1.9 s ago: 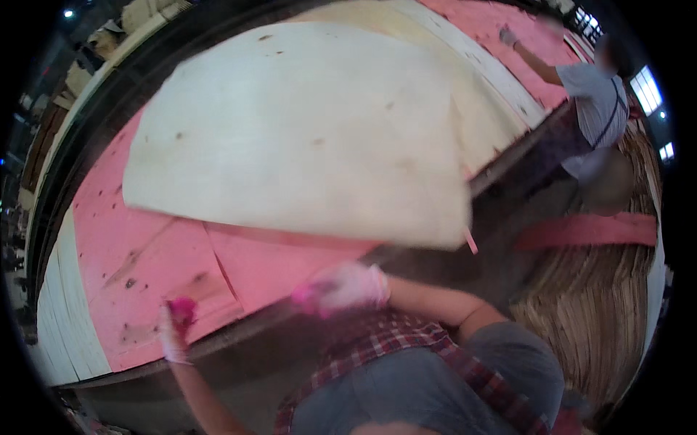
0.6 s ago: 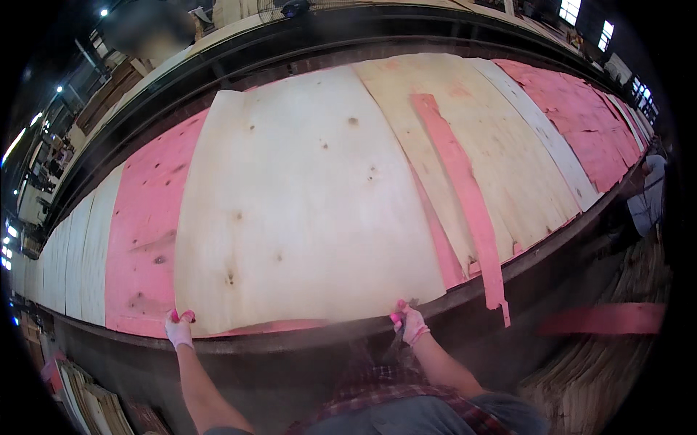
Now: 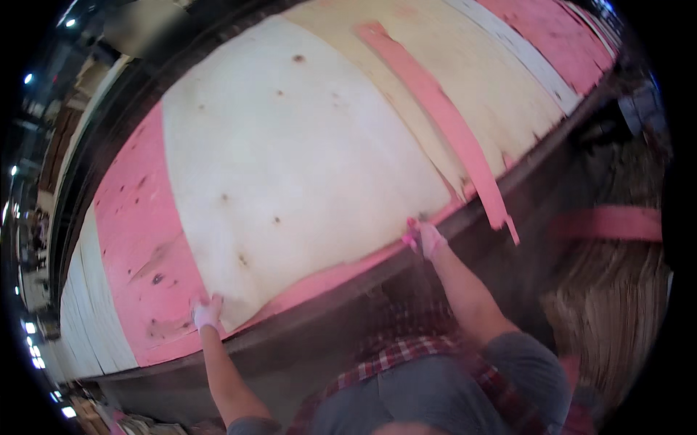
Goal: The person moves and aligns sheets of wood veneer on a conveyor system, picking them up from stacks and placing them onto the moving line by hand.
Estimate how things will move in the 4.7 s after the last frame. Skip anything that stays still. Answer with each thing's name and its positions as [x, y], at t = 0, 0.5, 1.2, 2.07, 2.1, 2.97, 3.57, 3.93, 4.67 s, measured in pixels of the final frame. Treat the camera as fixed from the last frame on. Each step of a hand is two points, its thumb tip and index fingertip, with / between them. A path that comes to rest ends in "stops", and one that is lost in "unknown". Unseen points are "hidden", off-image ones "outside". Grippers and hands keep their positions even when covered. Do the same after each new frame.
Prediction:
large white veneer sheet: [289, 169] [308, 159] [298, 164] stops
pink veneer strip with notched end: [441, 114] [441, 114] [443, 122] [246, 292] [240, 301] [358, 113] [302, 96] [292, 121] [322, 135]
narrow pink veneer strip: hidden hidden hidden hidden hidden [185, 411] [213, 296] [294, 197] [393, 266]
dark veneer knife: [418, 233] [420, 230] [504, 193] [379, 345] [374, 351] [532, 104] [447, 95] [395, 172] [427, 257]
left hand: [221, 293]/[204, 289] [380, 179]/[361, 165] [450, 206]/[455, 209] [367, 340]/[369, 325] [362, 349]/[363, 333] [240, 433]/[244, 434] [268, 301]/[273, 291] [325, 316]/[325, 317] [312, 342]/[306, 338]
right hand: [414, 220]/[409, 221] [411, 226]/[404, 231] [494, 204]/[491, 202] [372, 356]/[373, 341] [366, 363]/[367, 347] [536, 105]/[538, 104] [442, 99]/[442, 90] [357, 134]/[345, 137] [426, 226]/[421, 231]

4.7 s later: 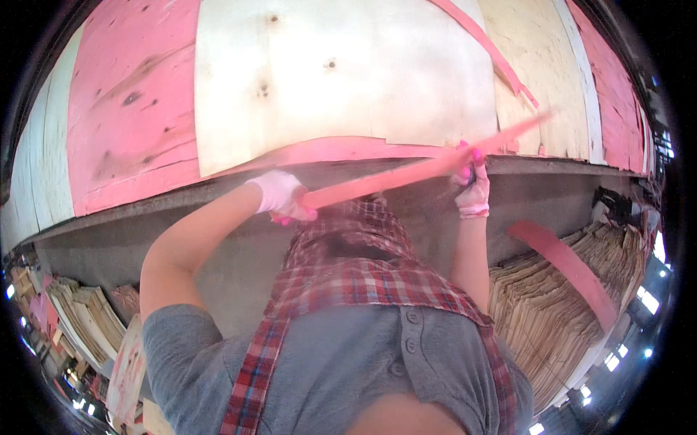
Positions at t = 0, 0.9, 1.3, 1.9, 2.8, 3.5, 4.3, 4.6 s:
large white veneer sheet: [343, 60] [330, 69] [332, 68] [351, 60] stops
pink veneer strip with notched end: [474, 30] [474, 30] [474, 30] [474, 30] [474, 30] outside [330, 8] [270, 31]
narrow pink veneer strip: [425, 171] [404, 162] [388, 155] [400, 148] [399, 148] [310, 145] stops
dark veneer knife: [466, 179] [457, 186] [440, 180] [438, 176] [434, 170] [508, 54] [380, 44] [303, 74]
left hand: [316, 217]/[303, 211] [243, 162]/[235, 148] [249, 165]/[241, 150] [319, 164]/[319, 137] [309, 166]/[317, 141] [291, 93]/[290, 92] [283, 287]/[283, 282] [253, 334]/[256, 328]
right hand: [481, 153]/[472, 154] [472, 164]/[471, 165] [456, 157]/[453, 155] [387, 149]/[387, 151] [424, 159]/[417, 163] [494, 52]/[506, 43] [364, 47]/[362, 44] [283, 60]/[288, 43]

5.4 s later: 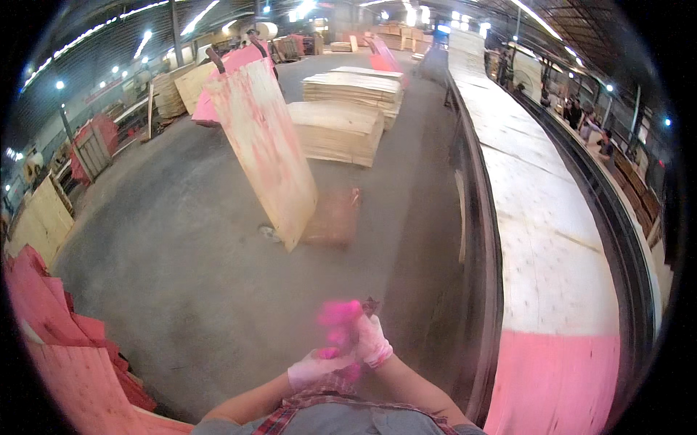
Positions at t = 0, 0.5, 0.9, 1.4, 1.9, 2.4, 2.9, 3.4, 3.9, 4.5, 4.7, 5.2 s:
dark veneer knife: [368, 311] [466, 205] [459, 150] [439, 118] [446, 102] [445, 119] [446, 105] [446, 94] [439, 83] [433, 74] [431, 76] [421, 70]
left hand: [351, 360]/[356, 358] [440, 226]/[439, 219] [384, 201]/[364, 206] [375, 165]/[372, 171] [384, 132]/[380, 136] [391, 114]/[388, 117] [432, 84]/[431, 86] [422, 77]/[416, 79] [415, 66]/[412, 69] [397, 69]/[396, 72] [391, 72]/[391, 73] [393, 76]/[394, 78]
right hand: [360, 309]/[338, 306] [478, 190]/[463, 193] [456, 142]/[448, 149] [438, 112]/[434, 117] [444, 100]/[441, 103] [442, 121]/[443, 122] [451, 122]/[452, 123] [444, 94]/[444, 96] [447, 94]/[448, 95] [433, 75]/[433, 76] [431, 76]/[431, 77] [420, 70]/[421, 71]

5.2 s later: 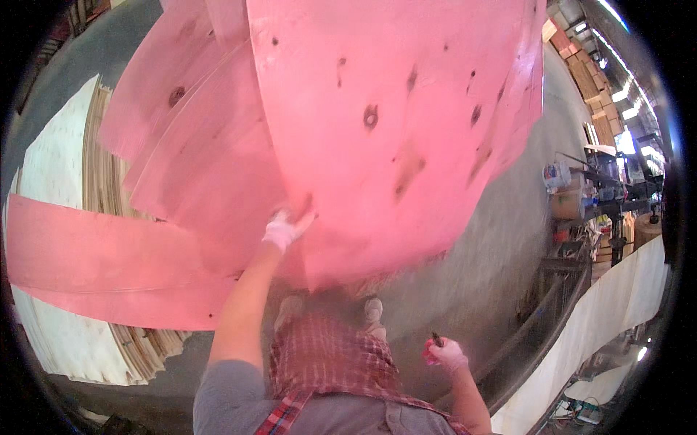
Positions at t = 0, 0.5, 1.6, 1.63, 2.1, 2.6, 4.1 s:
dark veneer knife: [438, 341] [476, 227] hidden hidden hidden hidden [411, 220]
knotty pink veneer sheet: [381, 136] [464, 113] hidden hidden hidden hidden hidden
left hand: [293, 206]/[306, 207] [405, 247]/[393, 229] unknown
right hand: [430, 347]/[429, 346] [470, 210]/[461, 212] unknown

